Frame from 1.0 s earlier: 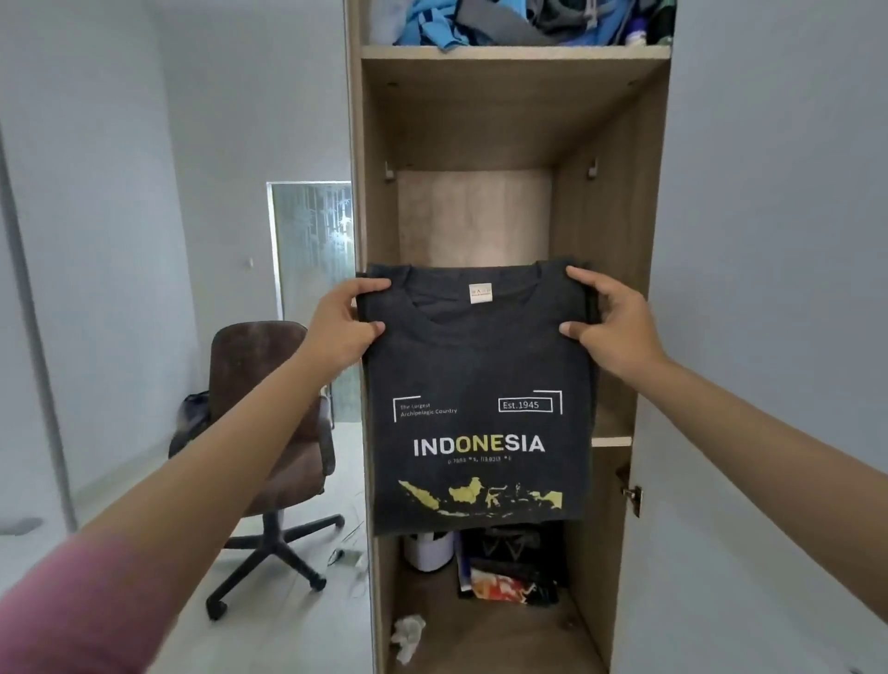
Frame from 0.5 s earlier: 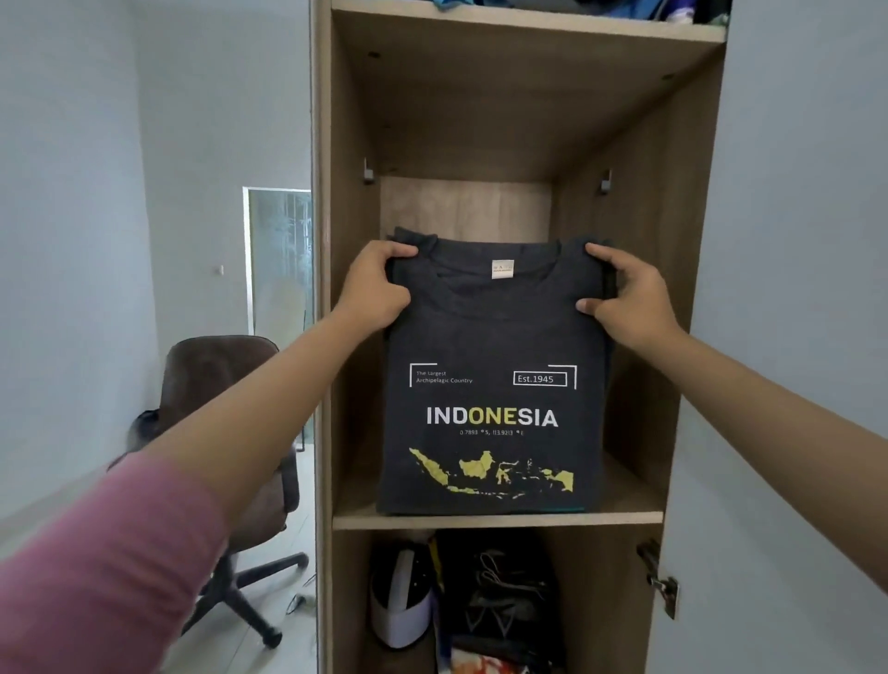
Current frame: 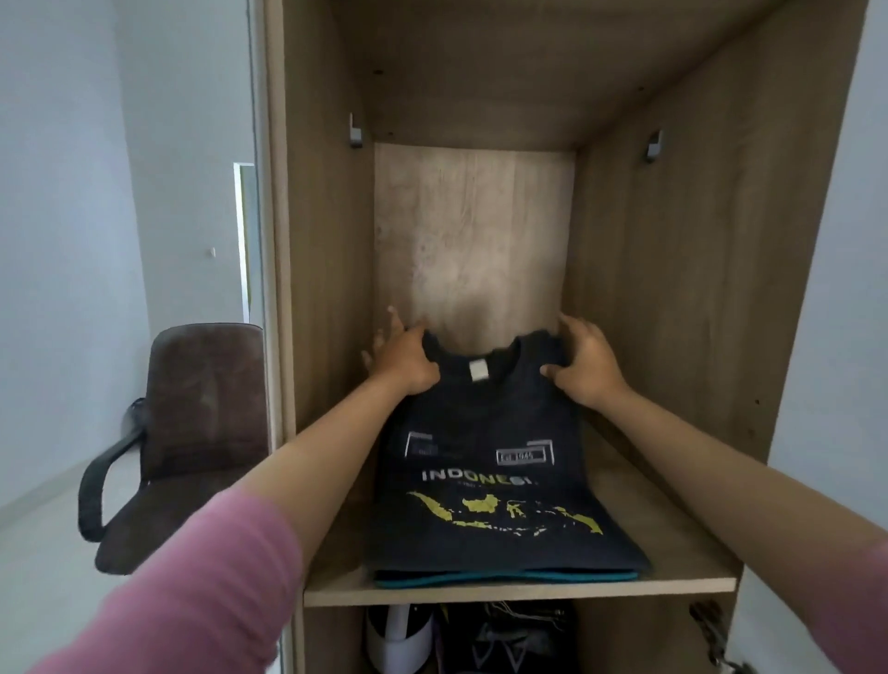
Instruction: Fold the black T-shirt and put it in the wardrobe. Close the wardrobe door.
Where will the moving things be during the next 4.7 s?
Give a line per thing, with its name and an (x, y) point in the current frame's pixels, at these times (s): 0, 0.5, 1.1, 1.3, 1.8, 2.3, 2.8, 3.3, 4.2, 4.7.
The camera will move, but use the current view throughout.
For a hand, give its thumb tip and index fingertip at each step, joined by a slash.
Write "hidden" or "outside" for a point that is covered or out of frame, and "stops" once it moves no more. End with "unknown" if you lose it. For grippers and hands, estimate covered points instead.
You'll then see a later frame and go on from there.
black Indonesia T-shirt: (488, 466) (481, 482) (492, 503) (509, 526) outside outside outside outside hidden hidden
white wardrobe door: (839, 361) (839, 361) (839, 361) (839, 361) (839, 361) outside (803, 491) (569, 428) (575, 389) (566, 388)
left hand: (435, 368)/(422, 323) (462, 476)/(436, 459) (457, 516)/(433, 482) (453, 577)/(421, 525) unknown
right hand: (539, 371)/(560, 319) (486, 471)/(498, 451) (534, 514)/(525, 484) (605, 577)/(602, 528) unknown

